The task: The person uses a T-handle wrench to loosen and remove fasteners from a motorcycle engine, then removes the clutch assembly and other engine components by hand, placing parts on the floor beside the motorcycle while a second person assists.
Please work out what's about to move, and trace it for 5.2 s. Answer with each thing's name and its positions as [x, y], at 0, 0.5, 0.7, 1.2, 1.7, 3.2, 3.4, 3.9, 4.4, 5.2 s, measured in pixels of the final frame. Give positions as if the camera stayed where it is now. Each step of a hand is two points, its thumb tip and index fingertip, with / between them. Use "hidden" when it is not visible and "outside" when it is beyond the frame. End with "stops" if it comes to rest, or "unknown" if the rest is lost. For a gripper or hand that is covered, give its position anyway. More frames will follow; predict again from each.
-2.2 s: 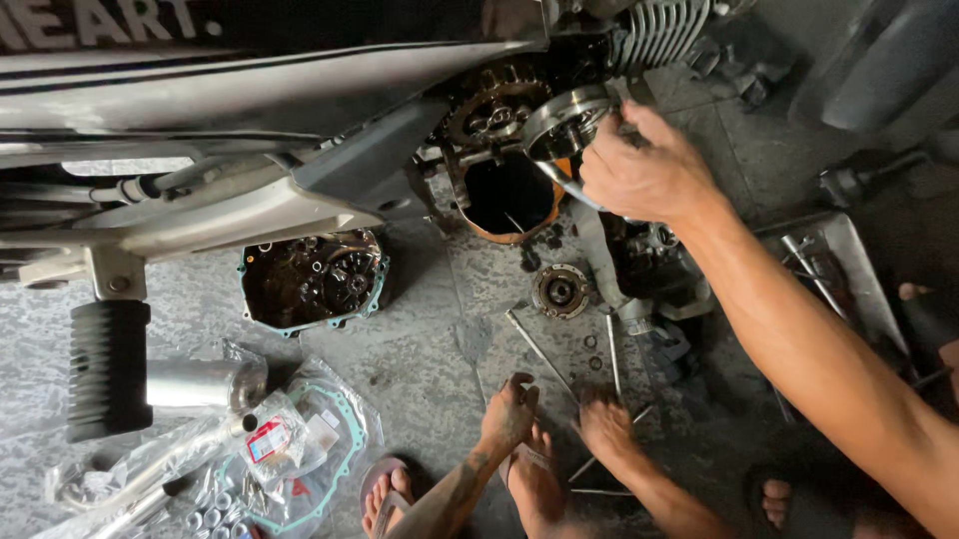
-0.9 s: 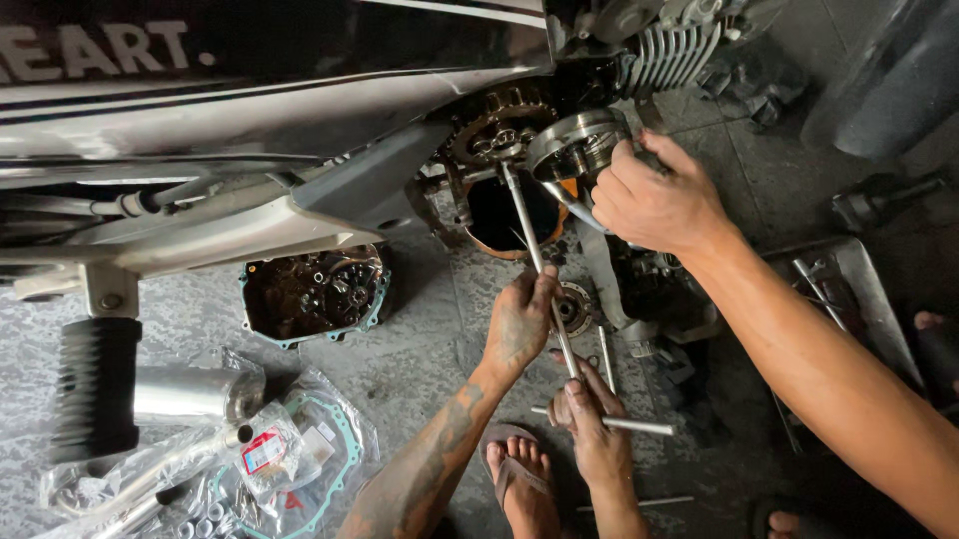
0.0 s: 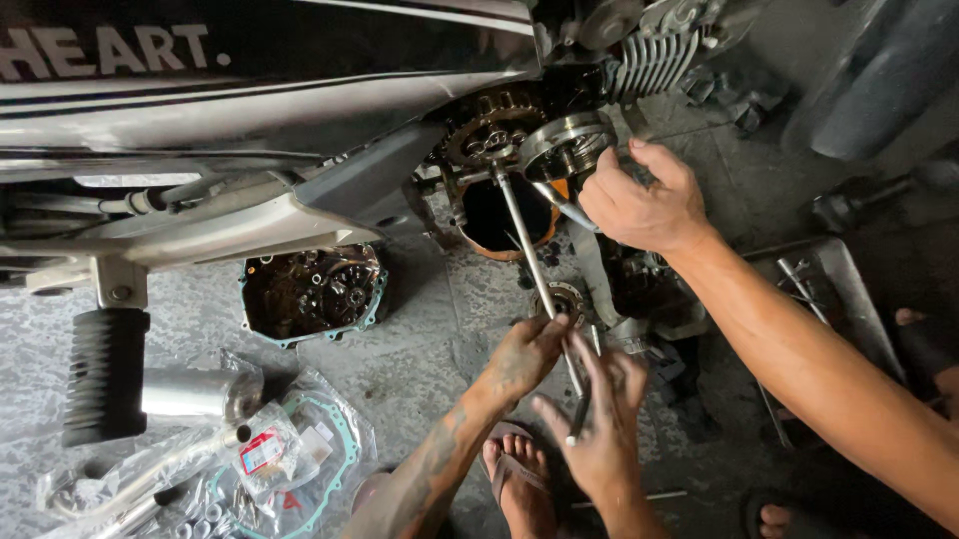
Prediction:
left hand: [566, 319]/[570, 345] [561, 309]/[563, 338] [564, 327]/[564, 351] [563, 330]/[566, 353] [564, 313]/[566, 340] [549, 277]/[555, 302] [550, 270]/[556, 294] [539, 263]/[546, 289] [547, 254]/[555, 281] [533, 227]/[543, 254]
right hand: [614, 153]/[618, 149] [615, 152]/[619, 149] [616, 152]/[620, 150] [613, 161]/[617, 166] [618, 151]/[625, 145] [618, 148]/[638, 137] [639, 139]/[664, 131] [802, 137]/[772, 171] [787, 176]/[750, 186] [801, 170]/[751, 180]

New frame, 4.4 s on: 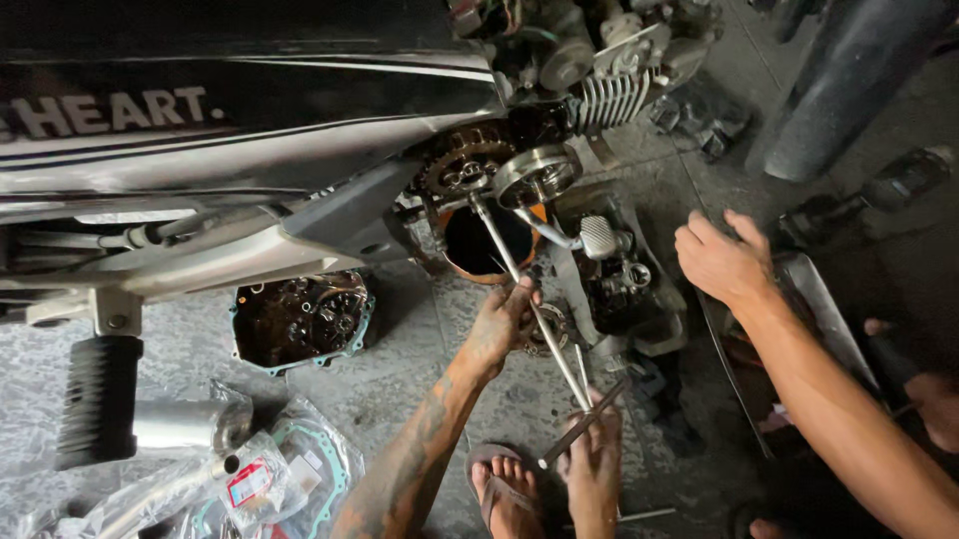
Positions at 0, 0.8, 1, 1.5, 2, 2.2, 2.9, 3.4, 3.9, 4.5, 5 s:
steel T-handle wrench: [536, 313] [523, 312] [504, 322] [517, 316] [527, 305] [537, 321] [574, 410] [556, 436] [520, 446] stops
second steel T-handle wrench: [584, 382] [584, 382] [584, 382] [584, 382] [584, 382] [584, 382] [584, 382] [584, 382] [552, 424] [485, 373] [466, 332]
left hand: [525, 279]/[534, 304] [512, 253]/[522, 279] [490, 245]/[504, 271] [494, 235]/[516, 257] [464, 196]/[484, 198] [471, 200]/[480, 202] [572, 297]/[569, 289] [548, 439]/[547, 426] [608, 449]/[598, 444] [496, 353]/[515, 379] [501, 263]/[513, 296]
right hand: [740, 202]/[708, 212] [752, 196]/[709, 206] [755, 193]/[712, 203] [711, 222]/[651, 252] [717, 224]/[721, 237] [719, 229]/[729, 244] [721, 235]/[726, 248] [787, 209]/[707, 234] [836, 195]/[781, 198] [840, 192]/[775, 200] [821, 197]/[754, 207]

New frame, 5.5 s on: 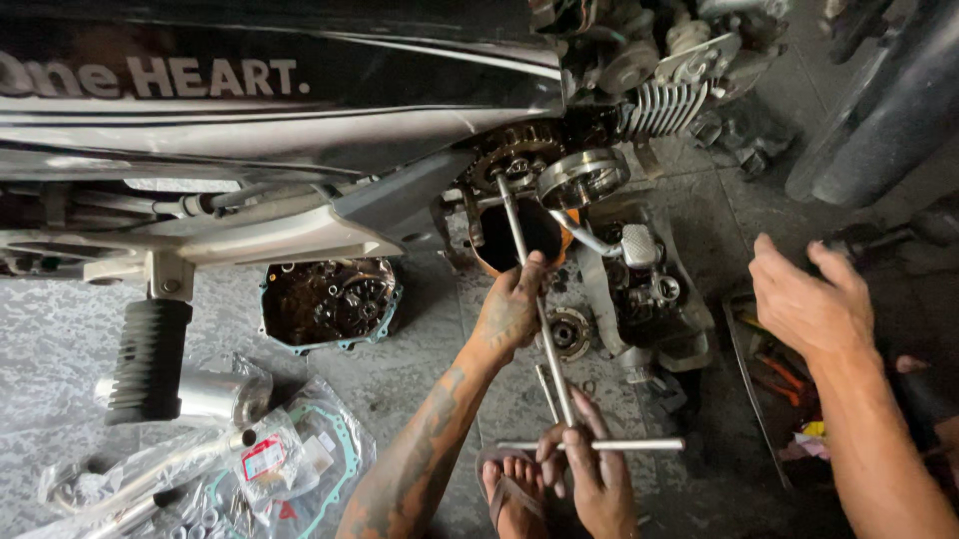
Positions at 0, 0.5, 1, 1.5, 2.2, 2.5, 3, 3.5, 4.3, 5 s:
second steel T-handle wrench: [542, 320] [528, 310] [503, 315] [459, 338] [534, 338] [524, 350] [518, 346] [516, 371] [513, 371] [527, 364]
left hand: [536, 251]/[548, 286] [528, 248]/[538, 283] [541, 271]/[551, 293] [562, 336]/[568, 343] [582, 373]/[583, 394] [575, 370]/[576, 393] [571, 356]/[569, 378] [564, 349]/[564, 370] [569, 327]/[568, 354] [550, 299]/[557, 327]
right hand: [831, 243]/[769, 243] [856, 278]/[826, 284] [799, 310]/[803, 309] [684, 381]/[664, 362] [541, 463]/[530, 432] [621, 430]/[615, 394] [524, 464]/[509, 429] [605, 467]/[586, 421] [597, 442]/[589, 403] [605, 438]/[615, 406]

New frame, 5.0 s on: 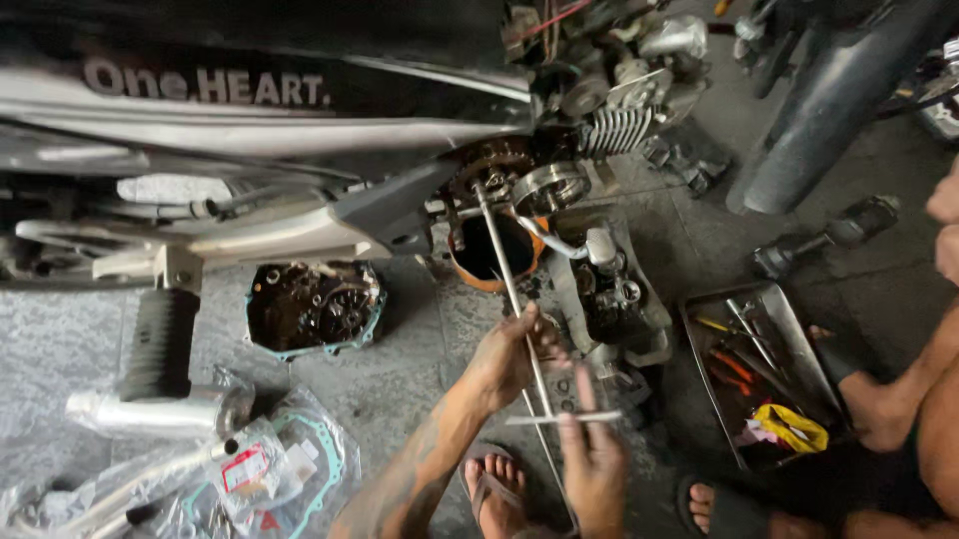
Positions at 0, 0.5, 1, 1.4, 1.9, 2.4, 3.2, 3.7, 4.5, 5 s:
second steel T-handle wrench: [515, 307] [522, 303] [519, 302] [520, 299] [519, 303] [520, 303] [515, 306] [515, 306] [513, 305] [530, 353]
left hand: [525, 298]/[532, 323] [538, 283]/[535, 316] [532, 272]/[530, 300] [528, 261]/[527, 289] [523, 251]/[522, 280] [540, 283]/[540, 315] [535, 278]/[533, 308] [526, 264]/[525, 293] [519, 256]/[520, 285] [552, 325]/[547, 349]
right hand: [579, 425]/[586, 396] [890, 186]/[924, 207] [899, 187]/[907, 205] [914, 180]/[917, 198] [921, 170]/[919, 186] [893, 176]/[887, 190] [876, 174]/[859, 185] [563, 427]/[557, 422] [564, 432]/[560, 422] [566, 418]/[569, 396]

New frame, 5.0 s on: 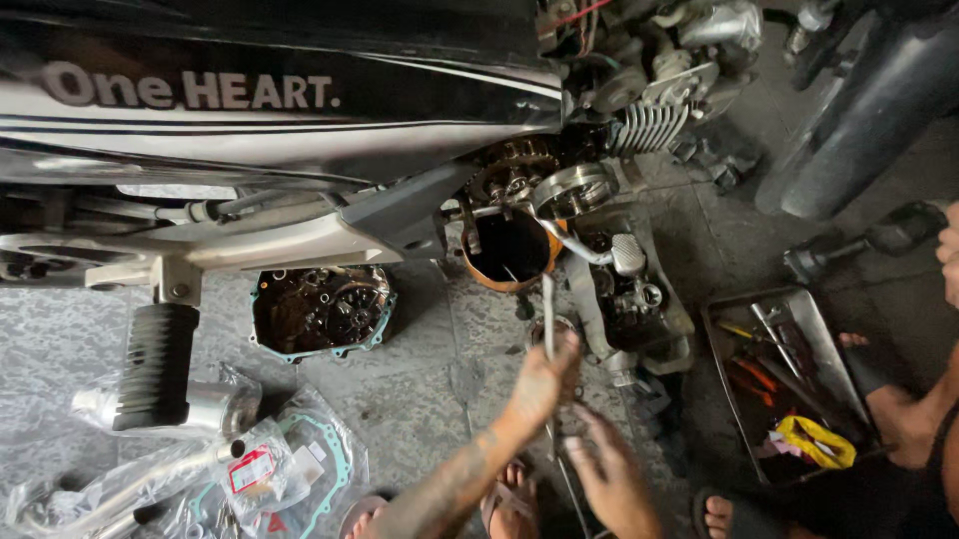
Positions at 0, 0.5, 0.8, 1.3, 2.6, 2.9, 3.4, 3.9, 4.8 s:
second steel T-handle wrench: [550, 367] [602, 449] [598, 461] [600, 467] [552, 403] stops
round steel clutch drum: [574, 192] [574, 192] [574, 192] [574, 192] [570, 193] [563, 194] [550, 197] [557, 196] [574, 197]
left hand: [572, 334]/[566, 359] [500, 208]/[488, 205] [500, 201]/[484, 202] [497, 200]/[489, 203] [514, 210]/[528, 202] [513, 210]/[529, 208] [493, 214]/[505, 207] [494, 211]/[497, 209] [503, 253]/[512, 248]
right hand: [584, 431]/[586, 407] [598, 449]/[591, 446] [596, 457]/[595, 461] [603, 458]/[612, 454] [587, 181]/[587, 166] [574, 179]/[574, 156] [542, 168]/[552, 144] [547, 166]/[560, 145] [573, 324]/[561, 329]

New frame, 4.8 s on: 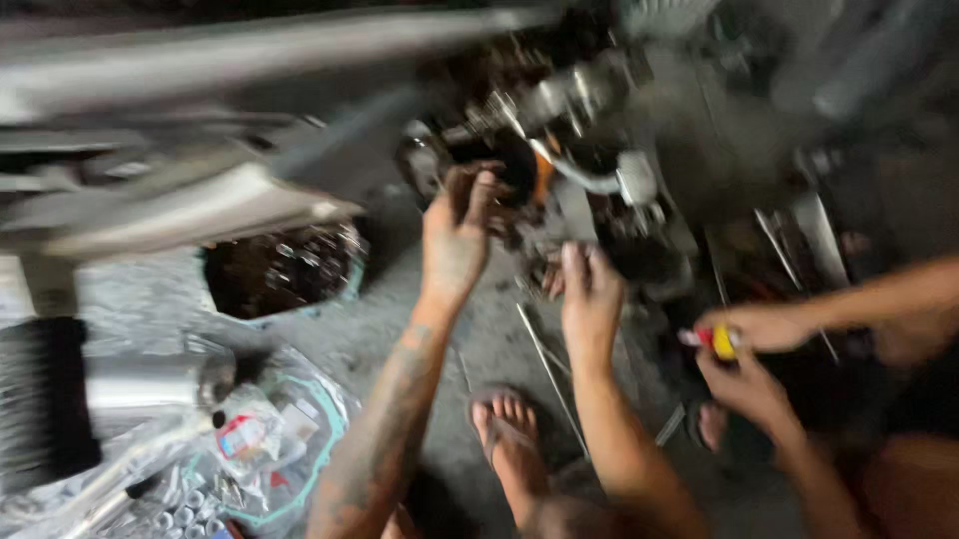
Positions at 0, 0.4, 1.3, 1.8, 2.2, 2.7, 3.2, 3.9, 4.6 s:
round steel clutch drum: [574, 96] [574, 96] [574, 96] [574, 96] [574, 96] [574, 96] [553, 110] [550, 96] [564, 91]
left hand: [486, 180]/[496, 172] [541, 413]/[528, 408] outside [474, 399]/[486, 391] [486, 306]/[498, 302] [466, 231]/[480, 228] [474, 134]/[473, 117] [477, 131]/[480, 119] [498, 106]/[517, 127]
right hand: [569, 254]/[556, 260] [686, 384]/[684, 382] [582, 314]/[582, 321] [591, 421]/[587, 408] [578, 358]/[580, 344] [565, 321]/[566, 316] [515, 112]/[521, 77] [532, 96]/[535, 69] [562, 70]/[572, 57]

